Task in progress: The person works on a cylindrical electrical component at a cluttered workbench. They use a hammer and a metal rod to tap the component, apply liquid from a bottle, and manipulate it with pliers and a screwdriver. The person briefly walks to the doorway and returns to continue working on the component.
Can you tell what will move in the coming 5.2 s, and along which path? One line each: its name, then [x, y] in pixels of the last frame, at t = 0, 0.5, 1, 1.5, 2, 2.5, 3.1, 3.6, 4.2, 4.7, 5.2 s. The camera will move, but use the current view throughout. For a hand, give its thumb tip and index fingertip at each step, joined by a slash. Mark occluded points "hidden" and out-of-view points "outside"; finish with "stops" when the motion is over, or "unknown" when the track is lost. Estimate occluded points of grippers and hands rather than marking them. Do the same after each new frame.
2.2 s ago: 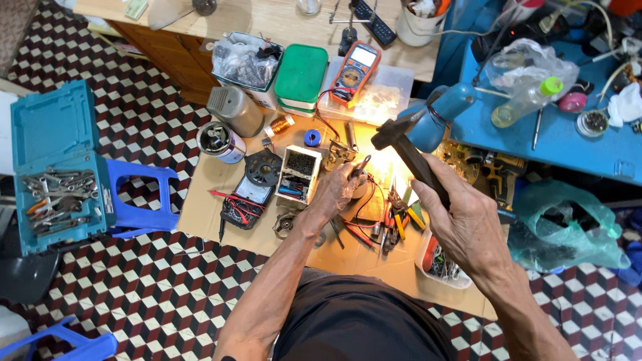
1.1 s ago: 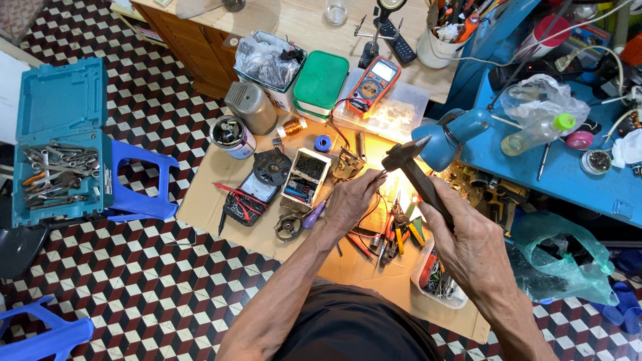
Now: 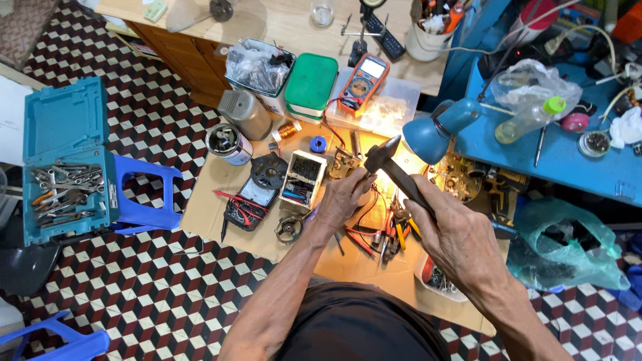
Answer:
hammer with dark wooden handle: [403, 180] [397, 195] [410, 171] [423, 167] [400, 177] [399, 180] [411, 170] [420, 163] [493, 169] [444, 166] [479, 224]
cylindrical motor rotor on steel shaft: [363, 183] [361, 183] [363, 180] [366, 175] [363, 180] [363, 181] [361, 181] [364, 177] [363, 177] [361, 177] [343, 174]
left hand: [371, 181]/[367, 178] [365, 182]/[368, 176] [371, 179]/[364, 178] [373, 180]/[371, 179] [373, 183]/[370, 178] [373, 182]/[366, 181] [371, 180]/[364, 178] [373, 178]/[369, 175] [372, 179]/[367, 178] [371, 179]/[365, 178] [314, 156]/[327, 155]
right hand: [411, 207]/[417, 174] [418, 218]/[414, 190] [417, 199]/[426, 166] [424, 194]/[433, 159] [406, 204]/[413, 171] [405, 205]/[411, 178] [418, 199]/[426, 170] [426, 198]/[437, 159] [449, 198]/[474, 162] [433, 197]/[457, 160] [464, 242]/[483, 221]

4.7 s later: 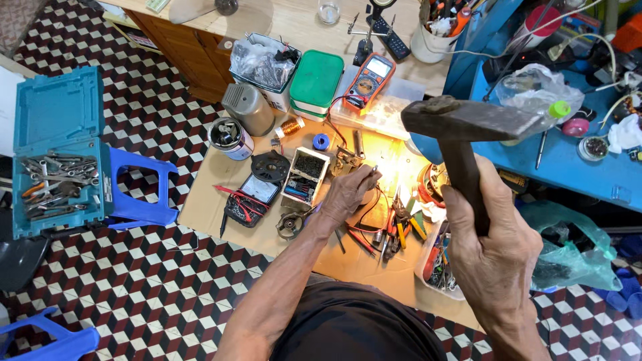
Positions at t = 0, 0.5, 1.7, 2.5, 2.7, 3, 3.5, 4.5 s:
hammer with dark wooden handle: [461, 165] [486, 224] [430, 207] [489, 173] [511, 220] [467, 268] [463, 292] [460, 297]
cylindrical motor rotor on steel shaft: [367, 175] [350, 172] [368, 180] [369, 176] [355, 171] [345, 173] [338, 182] [348, 179]
left hand: [377, 178]/[371, 177] [322, 153]/[334, 153] [377, 184]/[374, 188] [379, 178]/[378, 176] [345, 158]/[352, 156] [319, 157]/[328, 155] [316, 168]/[321, 168] [330, 160]/[335, 160]
right hand: [450, 195]/[475, 160] [473, 240]/[492, 220] [425, 232]/[437, 202] [474, 206]/[497, 172] [495, 237]/[511, 218] [461, 276]/[474, 274] [438, 277]/[448, 273] [443, 212]/[445, 207]

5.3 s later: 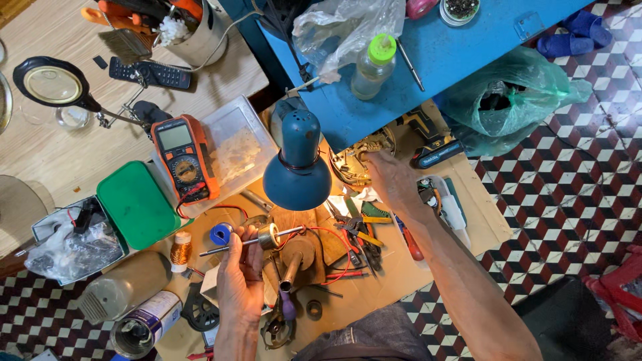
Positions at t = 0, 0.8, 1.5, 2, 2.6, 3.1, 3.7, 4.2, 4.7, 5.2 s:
cylindrical motor rotor on steel shaft: [267, 237] [261, 239] [275, 225] [279, 219] [263, 233] [255, 236] [261, 235] [276, 230] [266, 222] [254, 235]
left hand: [232, 241]/[240, 232] [226, 244]/[234, 235] [244, 219]/[250, 212] [283, 229]/[281, 212] [252, 229]/[254, 216] [218, 239]/[227, 230] [225, 238]/[232, 230] [242, 226]/[251, 218] [231, 225]/[239, 218] [219, 246]/[227, 236]
right hand: [372, 165]/[368, 156] [350, 171]/[343, 161] [340, 198]/[338, 188] [298, 212]/[295, 208] [305, 213]/[305, 208] [301, 225]/[296, 218] [301, 225]/[298, 220] [290, 229]/[288, 227] [301, 182]/[303, 176] [274, 160]/[270, 150]

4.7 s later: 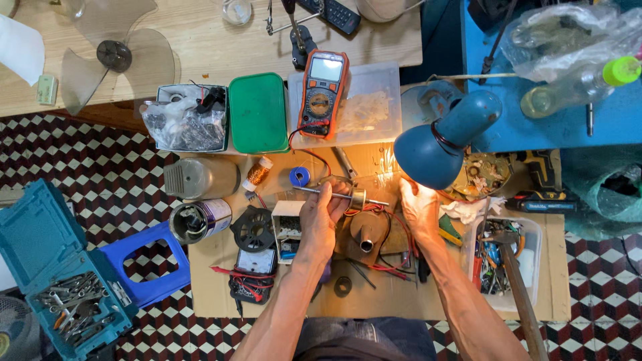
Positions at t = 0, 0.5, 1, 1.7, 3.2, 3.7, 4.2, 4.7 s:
cylindrical motor rotor on steel shaft: [356, 199] [345, 203] [345, 203] [338, 203] [364, 198] [370, 194] [373, 193] [376, 195]
left hand: [326, 185]/[333, 182] [311, 198]/[319, 193] [311, 198]/[319, 193] [304, 196]/[311, 191] [331, 184]/[339, 181] [338, 180]/[346, 177] [339, 180]/[348, 176] [343, 183]/[353, 179]
right hand: [402, 179]/[404, 175] [380, 148]/[381, 137] [378, 145]/[380, 140] [391, 155]/[393, 156] [425, 194]/[418, 191] [422, 198]/[418, 190] stops

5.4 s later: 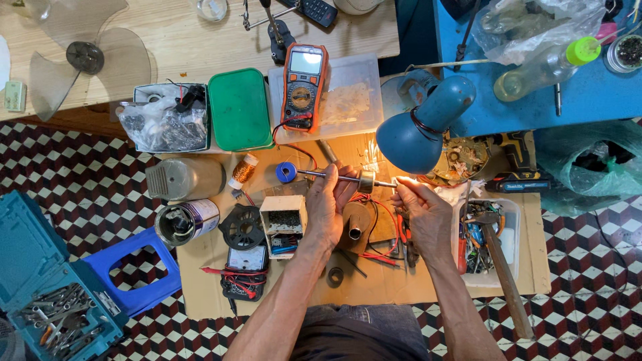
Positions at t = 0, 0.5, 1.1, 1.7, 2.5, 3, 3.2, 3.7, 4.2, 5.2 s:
cylindrical motor rotor on steel shaft: [364, 182] [367, 182] [370, 187] [370, 184] [371, 186] [367, 188] [363, 188] [361, 192] [369, 205] [369, 203]
left hand: [330, 169]/[339, 165] [334, 168]/[342, 163] [340, 169]/[347, 167] [339, 165]/[347, 165] [341, 170]/[350, 165] [339, 169]/[347, 167] [336, 170]/[344, 171] [350, 184]/[358, 187] [362, 195]/[365, 197] [363, 196]/[368, 191]
right hand: [403, 190]/[398, 182] [407, 190]/[401, 186] [394, 197]/[390, 193] [396, 201]/[396, 191] [396, 197]/[394, 193] [389, 199]/[388, 195] [384, 200]/[384, 192] [385, 209]/[385, 199] [392, 223]/[392, 210] [396, 220]/[391, 207]

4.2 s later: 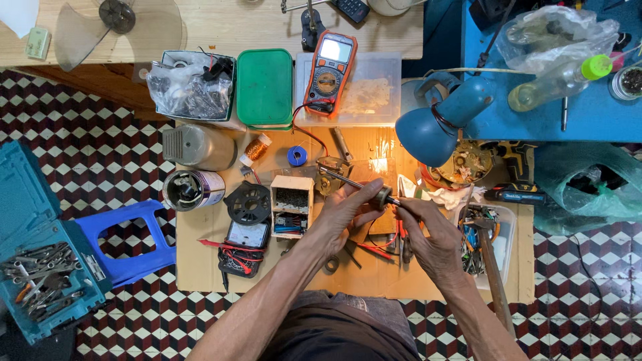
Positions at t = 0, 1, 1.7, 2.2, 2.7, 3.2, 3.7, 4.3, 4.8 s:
cylindrical motor rotor on steel shaft: [379, 196] [379, 195] [377, 196] [385, 196] [379, 200] [373, 202] [357, 196] [358, 215] [366, 218]
left hand: [375, 184]/[375, 188] [376, 185]/[379, 183] [378, 183]/[377, 196] [386, 198]/[385, 181] [380, 198]/[380, 187] [371, 193]/[373, 191] [359, 193]/[357, 183] [365, 226]/[361, 200] [376, 231]/[371, 202]
right hand: [400, 214]/[401, 202] [403, 213]/[399, 201] [399, 219]/[400, 203] [403, 212]/[394, 222] [395, 214]/[396, 219] [390, 215]/[392, 205] [433, 224]/[445, 205] [473, 253]/[495, 244] [483, 253]/[501, 244]

